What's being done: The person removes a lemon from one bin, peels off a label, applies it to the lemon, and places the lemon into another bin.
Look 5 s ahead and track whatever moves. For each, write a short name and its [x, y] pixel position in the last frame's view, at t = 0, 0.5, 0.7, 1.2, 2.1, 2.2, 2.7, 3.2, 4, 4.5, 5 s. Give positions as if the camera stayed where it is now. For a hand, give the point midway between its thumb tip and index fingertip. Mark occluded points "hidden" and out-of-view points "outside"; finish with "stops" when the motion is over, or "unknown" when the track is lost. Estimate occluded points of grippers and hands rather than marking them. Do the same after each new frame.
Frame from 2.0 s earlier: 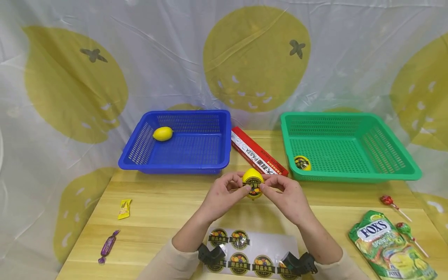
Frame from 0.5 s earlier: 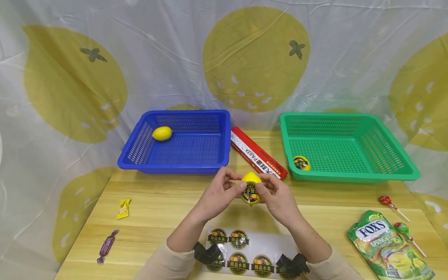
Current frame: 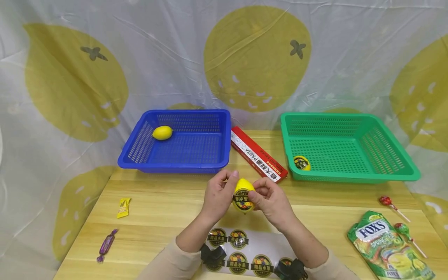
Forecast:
yellow lemon: [244, 194] [246, 195] [251, 194] [259, 185] [259, 188] [259, 189] [259, 189] [259, 190] [257, 190] [259, 188] [294, 153]
left hand: [235, 179] [238, 183] [244, 183] [251, 190] [258, 191] [258, 191] [257, 192] [258, 193] [252, 192] [254, 191] [289, 155]
right hand: [244, 191] [245, 192] [250, 190] [255, 180] [262, 180] [263, 180] [260, 180] [263, 177] [331, 170] [335, 168] [335, 168]

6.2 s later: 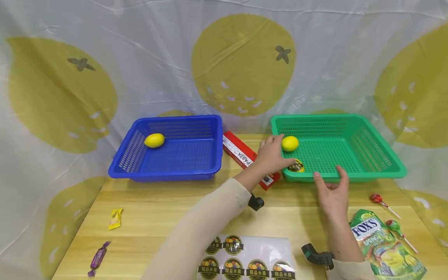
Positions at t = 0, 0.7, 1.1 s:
left hand: [285, 147] [196, 134] [164, 114]
right hand: [325, 169] [246, 171] [214, 151]

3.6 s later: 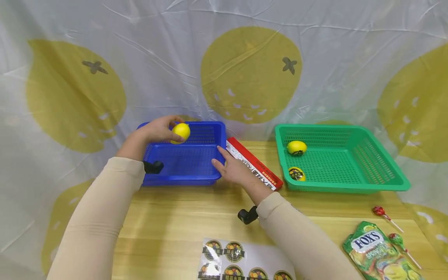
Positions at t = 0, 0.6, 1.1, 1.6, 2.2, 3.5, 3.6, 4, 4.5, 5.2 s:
yellow lemon: [180, 133] [193, 177] [234, 208] [249, 216] [249, 216] [271, 202] stops
round black and gold sticker: [234, 251] [234, 251] [234, 251] [234, 251] [235, 252] [235, 254] [235, 254] [238, 255] [247, 243] [254, 223]
left hand: [179, 132] [190, 178] [231, 206] [245, 213] [244, 212] [226, 242] [223, 245] [223, 247] [225, 247] [242, 225]
right hand: [210, 153] [225, 184] [248, 233] [233, 254] [231, 253] [234, 251] [234, 250] [236, 250] [250, 241] [256, 226]

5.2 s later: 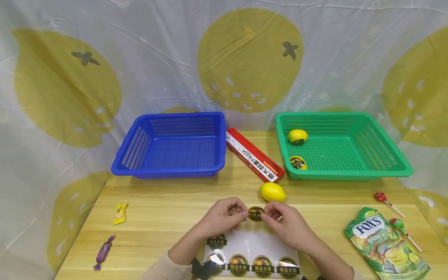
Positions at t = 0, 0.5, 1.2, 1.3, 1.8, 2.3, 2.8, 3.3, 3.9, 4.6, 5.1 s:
yellow lemon: [273, 192] [273, 192] [271, 194] [271, 193] [268, 194] [257, 182] [253, 178] [251, 178] [253, 179] [257, 183] [244, 188]
round black and gold sticker: [256, 214] [270, 197] [269, 194] [269, 194] [266, 195] [257, 184] [253, 178] [251, 178] [253, 179] [257, 182] [242, 190]
left hand: [244, 217] [263, 210] [264, 206] [263, 206] [257, 203] [244, 187] [240, 181] [238, 182] [239, 183] [244, 186] [242, 172]
right hand: [258, 217] [268, 193] [267, 188] [267, 189] [267, 189] [261, 183] [257, 179] [255, 179] [255, 173] [259, 171] [241, 182]

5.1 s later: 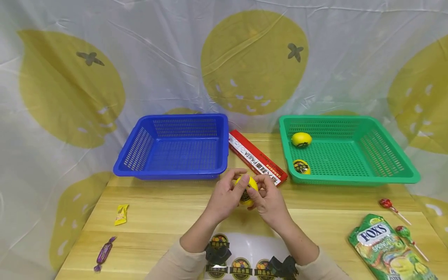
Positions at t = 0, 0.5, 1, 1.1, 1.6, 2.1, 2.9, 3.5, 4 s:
yellow lemon: [246, 191] [243, 195] [254, 190] [257, 187] [258, 187] [258, 187] [263, 186] [305, 149] [304, 145]
round black and gold sticker: [244, 193] [238, 195] [253, 187] [256, 185] [257, 187] [257, 186] [260, 183] [306, 147] [307, 144]
left hand: [244, 175] [237, 176] [248, 180] [249, 183] [255, 188] [254, 190] [258, 187] [300, 149] [302, 146]
right hand: [243, 185] [239, 189] [251, 183] [256, 178] [256, 180] [278, 177] [332, 172] stops

